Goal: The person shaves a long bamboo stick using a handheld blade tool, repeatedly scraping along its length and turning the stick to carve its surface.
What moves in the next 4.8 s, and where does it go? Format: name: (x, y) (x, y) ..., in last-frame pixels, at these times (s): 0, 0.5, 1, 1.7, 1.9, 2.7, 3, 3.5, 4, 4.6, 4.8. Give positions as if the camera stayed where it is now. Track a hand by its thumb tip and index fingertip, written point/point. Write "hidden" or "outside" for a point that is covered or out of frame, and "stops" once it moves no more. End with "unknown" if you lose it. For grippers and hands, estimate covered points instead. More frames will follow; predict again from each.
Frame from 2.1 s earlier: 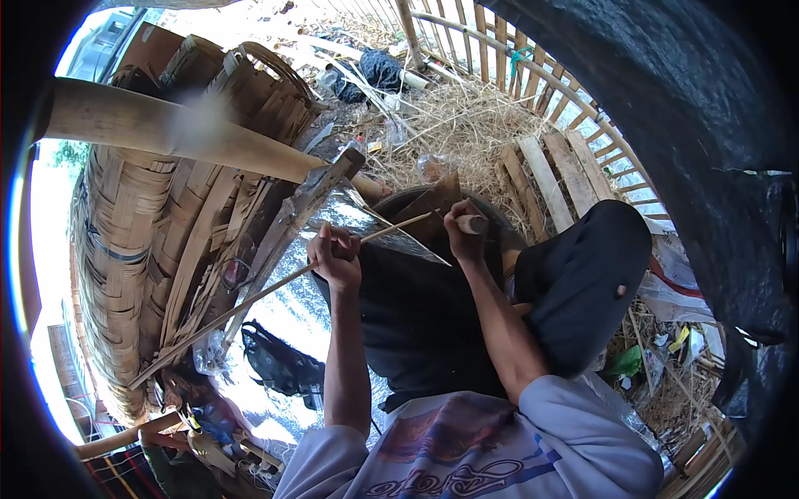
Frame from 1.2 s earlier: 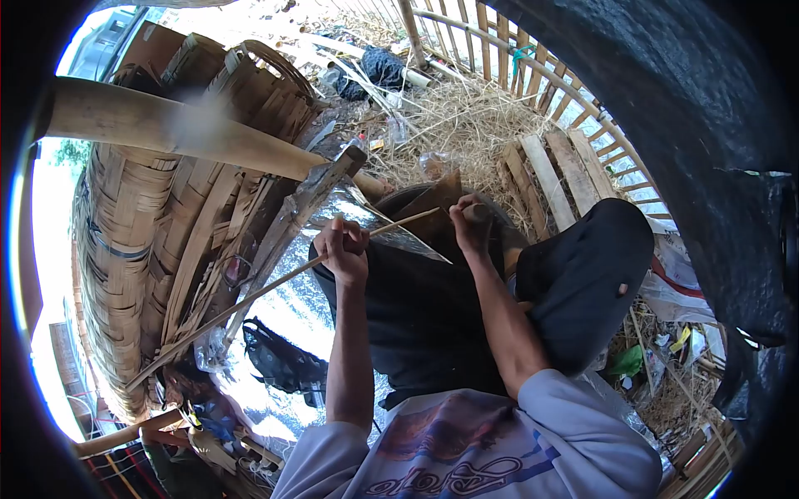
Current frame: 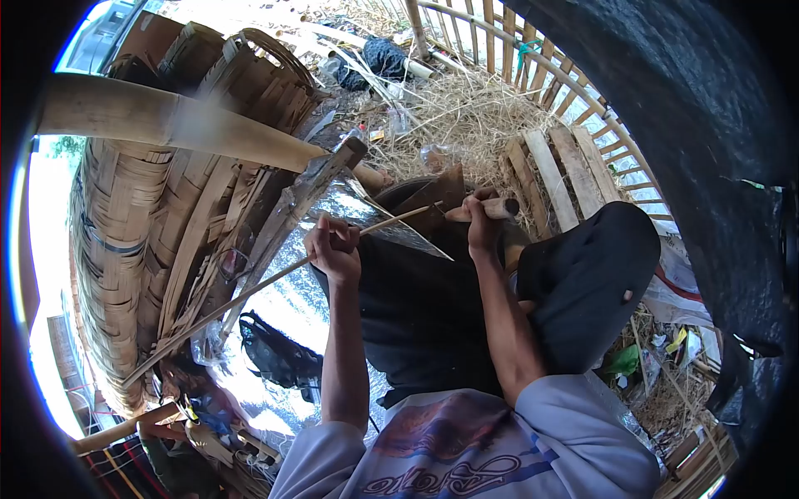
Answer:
right hand: (465, 200)/(470, 201) (455, 204)/(460, 206) (456, 207)/(462, 208) (456, 211)/(460, 213) (453, 215)/(459, 217) (461, 210)/(464, 213) (452, 213)/(456, 215) (460, 209)/(464, 210) (461, 208)/(464, 209) (458, 211)/(462, 213) (462, 205)/(466, 207)

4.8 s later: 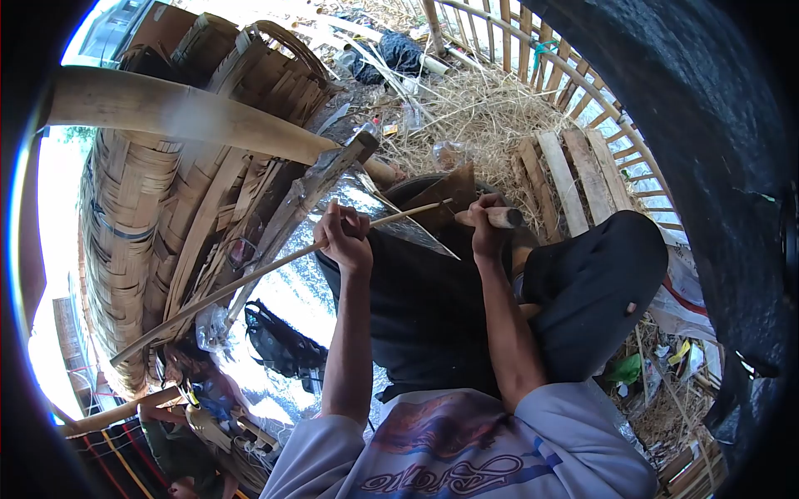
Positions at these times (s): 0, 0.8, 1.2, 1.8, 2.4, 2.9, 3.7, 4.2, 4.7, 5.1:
long thin bamboo stick: (275, 264) (274, 271) (275, 274) (275, 274) (264, 257) (303, 304) (251, 198) (260, 240) (267, 275) (271, 272)
wooden-handled knife: (479, 217) (475, 213) (472, 221) (474, 219) (478, 211) (486, 214) (461, 218) (473, 216) (462, 210) (454, 205)
left hand: (327, 204)/(346, 221) (334, 206)/(351, 226) (325, 213)/(344, 228) (339, 207)/(354, 227) (326, 197)/(351, 217) (298, 265)/(327, 265) (309, 190)/(333, 198) (304, 220)/(334, 227) (290, 240)/(316, 245) (285, 242)/(310, 247)
right hand: (470, 205)/(474, 207) (468, 207)/(472, 209) (465, 211)/(469, 213) (464, 211)/(468, 212) (470, 200)/(476, 199) (491, 202)/(493, 204) (468, 201)/(478, 200) (475, 196)/(483, 197) (473, 190)/(481, 192) (448, 192)/(456, 198)

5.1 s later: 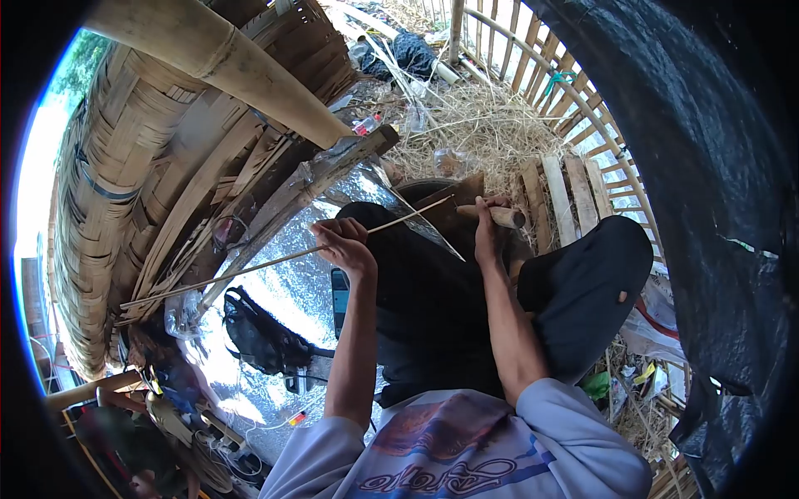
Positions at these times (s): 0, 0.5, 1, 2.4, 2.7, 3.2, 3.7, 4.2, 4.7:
wooden-handled knife: (483, 212) (478, 216) (479, 216) (484, 212) (478, 212) (482, 209) (475, 209) (500, 201) (516, 219)
right hand: (480, 199)/(486, 206) (468, 204)/(475, 209) (473, 203)/(478, 210) (482, 197)/(489, 203) (466, 201)/(476, 206) (468, 199)/(477, 204) (463, 198)/(472, 204) (508, 182)/(515, 187) (532, 205)/(534, 209)

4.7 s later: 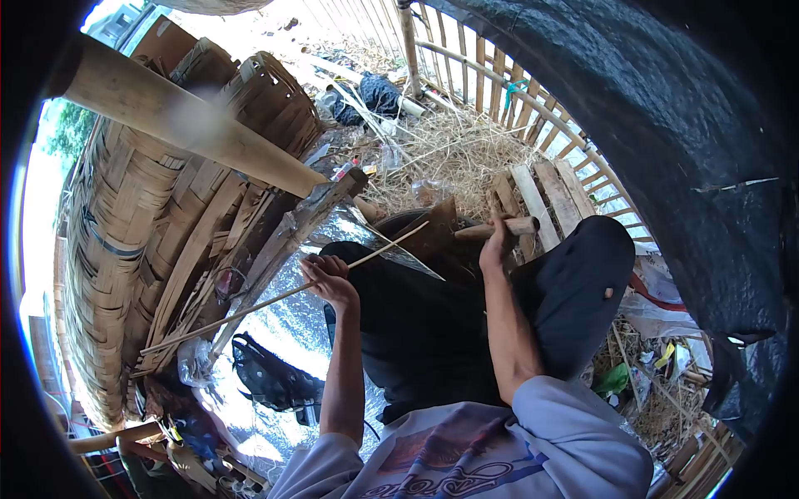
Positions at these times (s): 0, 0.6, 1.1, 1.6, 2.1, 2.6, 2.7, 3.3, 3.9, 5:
wooden-handled knife: (483, 231) (448, 232) (432, 232) (438, 227) (435, 231) (432, 230) (434, 226) (435, 231) (432, 239) (429, 237)
right hand: (495, 214)/(498, 218) (436, 225)/(444, 228) (419, 231)/(426, 232) (427, 228)/(433, 228) (423, 229)/(428, 229) (422, 227)/(428, 228) (422, 227)/(427, 227) (421, 234)/(429, 231) (420, 240)/(426, 235) (417, 244)/(421, 239)

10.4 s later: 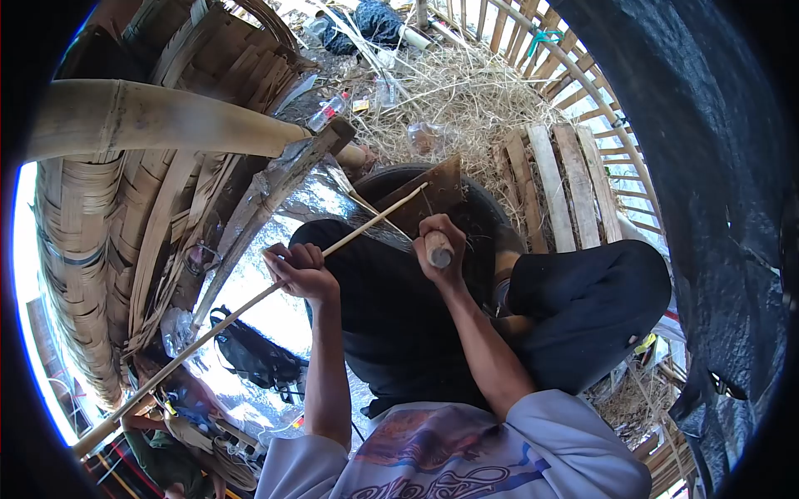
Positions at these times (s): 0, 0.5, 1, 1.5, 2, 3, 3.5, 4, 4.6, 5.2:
long thin bamboo stick: (268, 291) (271, 292) (258, 313) (242, 331) (275, 360) stops
wooden-handled knife: (436, 235) (423, 239) (486, 231) (473, 235) (460, 244) (457, 243) (461, 242) (452, 247) stops
left hand: (266, 253)/(288, 257) (273, 241)/(296, 244) (275, 272)/(302, 275) (289, 288)/(317, 277) (301, 309)/(327, 304) stops
right hand: (421, 238)/(427, 233) (405, 240)/(412, 237) (473, 225)/(490, 222) (461, 231)/(474, 227) (443, 238)/(453, 243) (438, 240)/(448, 242) (439, 235)/(447, 237) (433, 243)/(441, 244) (438, 239)/(447, 241) (438, 235)/(448, 237)

